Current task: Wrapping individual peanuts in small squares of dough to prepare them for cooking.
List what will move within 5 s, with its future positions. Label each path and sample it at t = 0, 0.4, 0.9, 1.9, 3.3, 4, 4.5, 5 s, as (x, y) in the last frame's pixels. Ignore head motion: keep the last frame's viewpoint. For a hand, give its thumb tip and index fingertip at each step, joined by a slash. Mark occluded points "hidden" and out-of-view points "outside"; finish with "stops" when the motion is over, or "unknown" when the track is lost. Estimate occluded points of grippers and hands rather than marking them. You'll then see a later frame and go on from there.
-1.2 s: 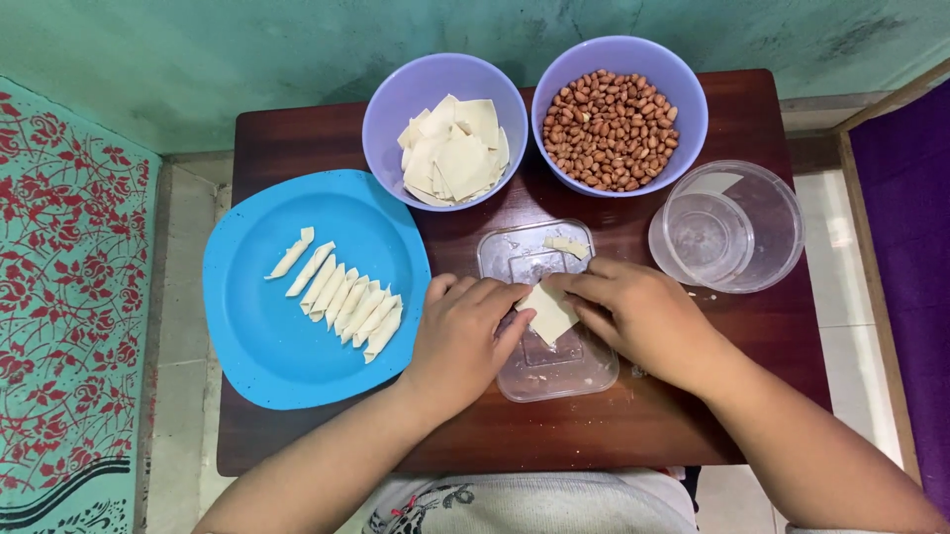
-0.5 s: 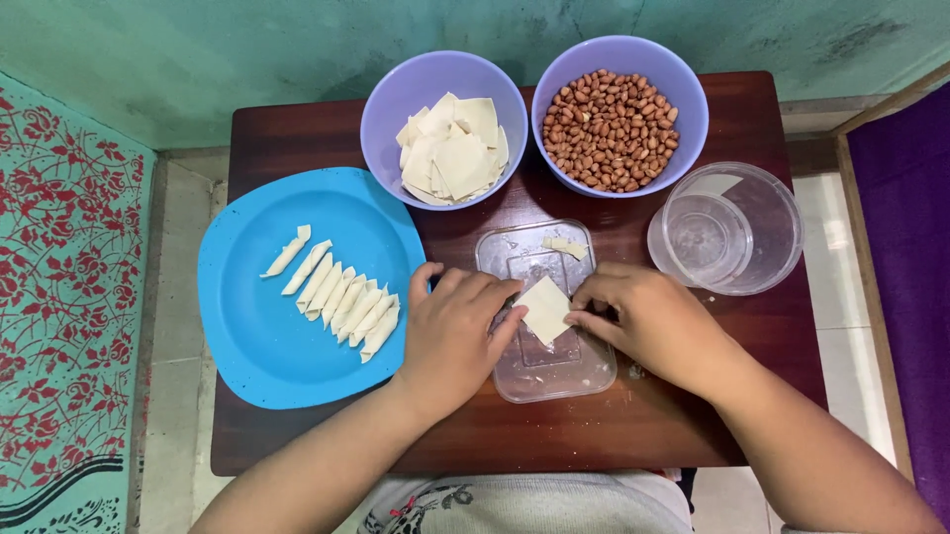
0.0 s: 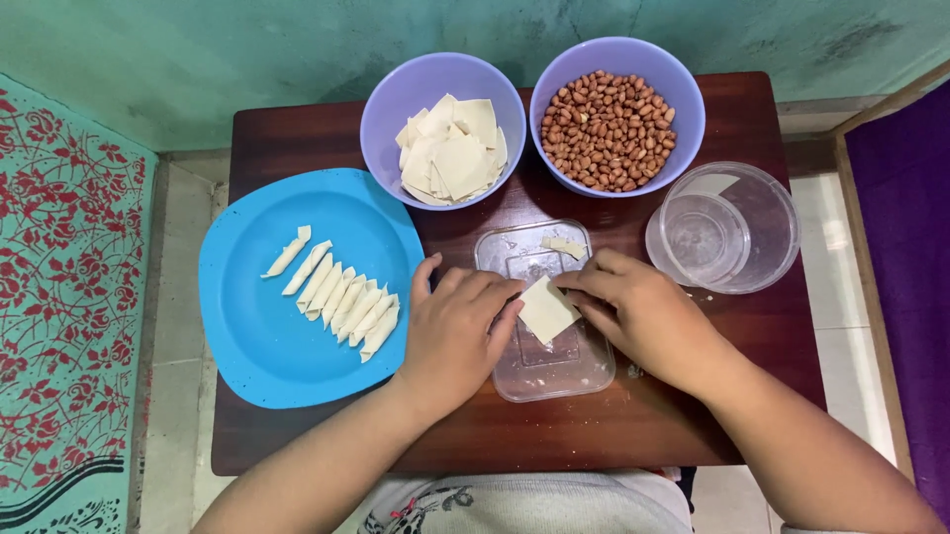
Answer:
left hand: (519, 301)/(520, 286) (541, 391)/(531, 285) (542, 363)/(517, 278) (531, 333)/(521, 298) (528, 327)/(521, 294) (547, 353)/(522, 286) (545, 339)/(524, 285) (542, 331)/(521, 279)
right hand: (575, 307)/(562, 295) (560, 309)/(555, 277) (569, 305)/(550, 266) (553, 342)/(555, 286) (557, 342)/(558, 301) (562, 314)/(555, 285) (581, 313)/(583, 313) (582, 312)/(581, 310)

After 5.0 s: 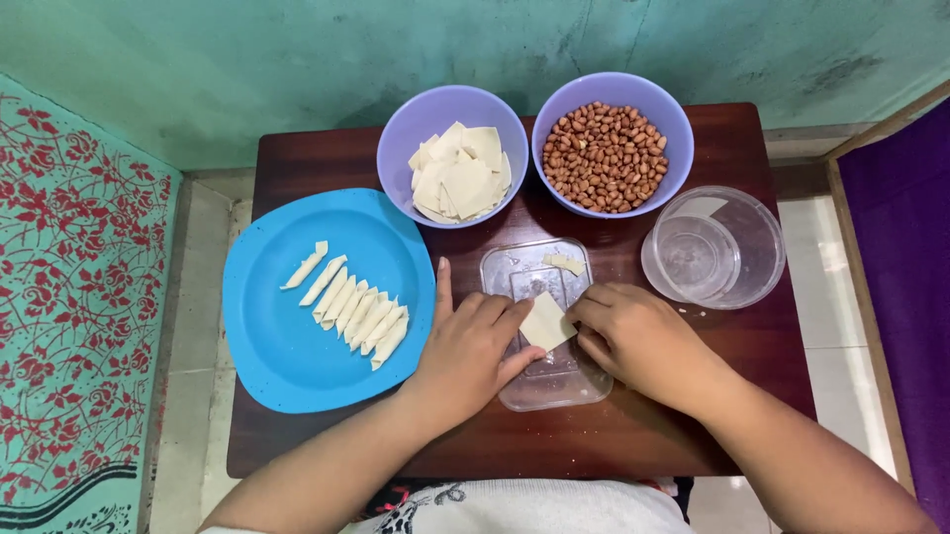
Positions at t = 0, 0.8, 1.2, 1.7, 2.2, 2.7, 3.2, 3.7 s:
left hand: (544, 349)/(525, 299) (540, 372)/(537, 301) (538, 372)/(535, 308) (534, 348)/(531, 314) (529, 340)/(530, 310) (534, 345)/(533, 310) (527, 342)/(531, 330) (536, 346)/(535, 335)
right hand: (582, 331)/(582, 330) (572, 349)/(579, 323) (581, 337)/(577, 321) (569, 338)/(552, 299) (577, 341)/(577, 327) (568, 364)/(562, 345) (574, 345)/(587, 339) (563, 363)/(556, 342)

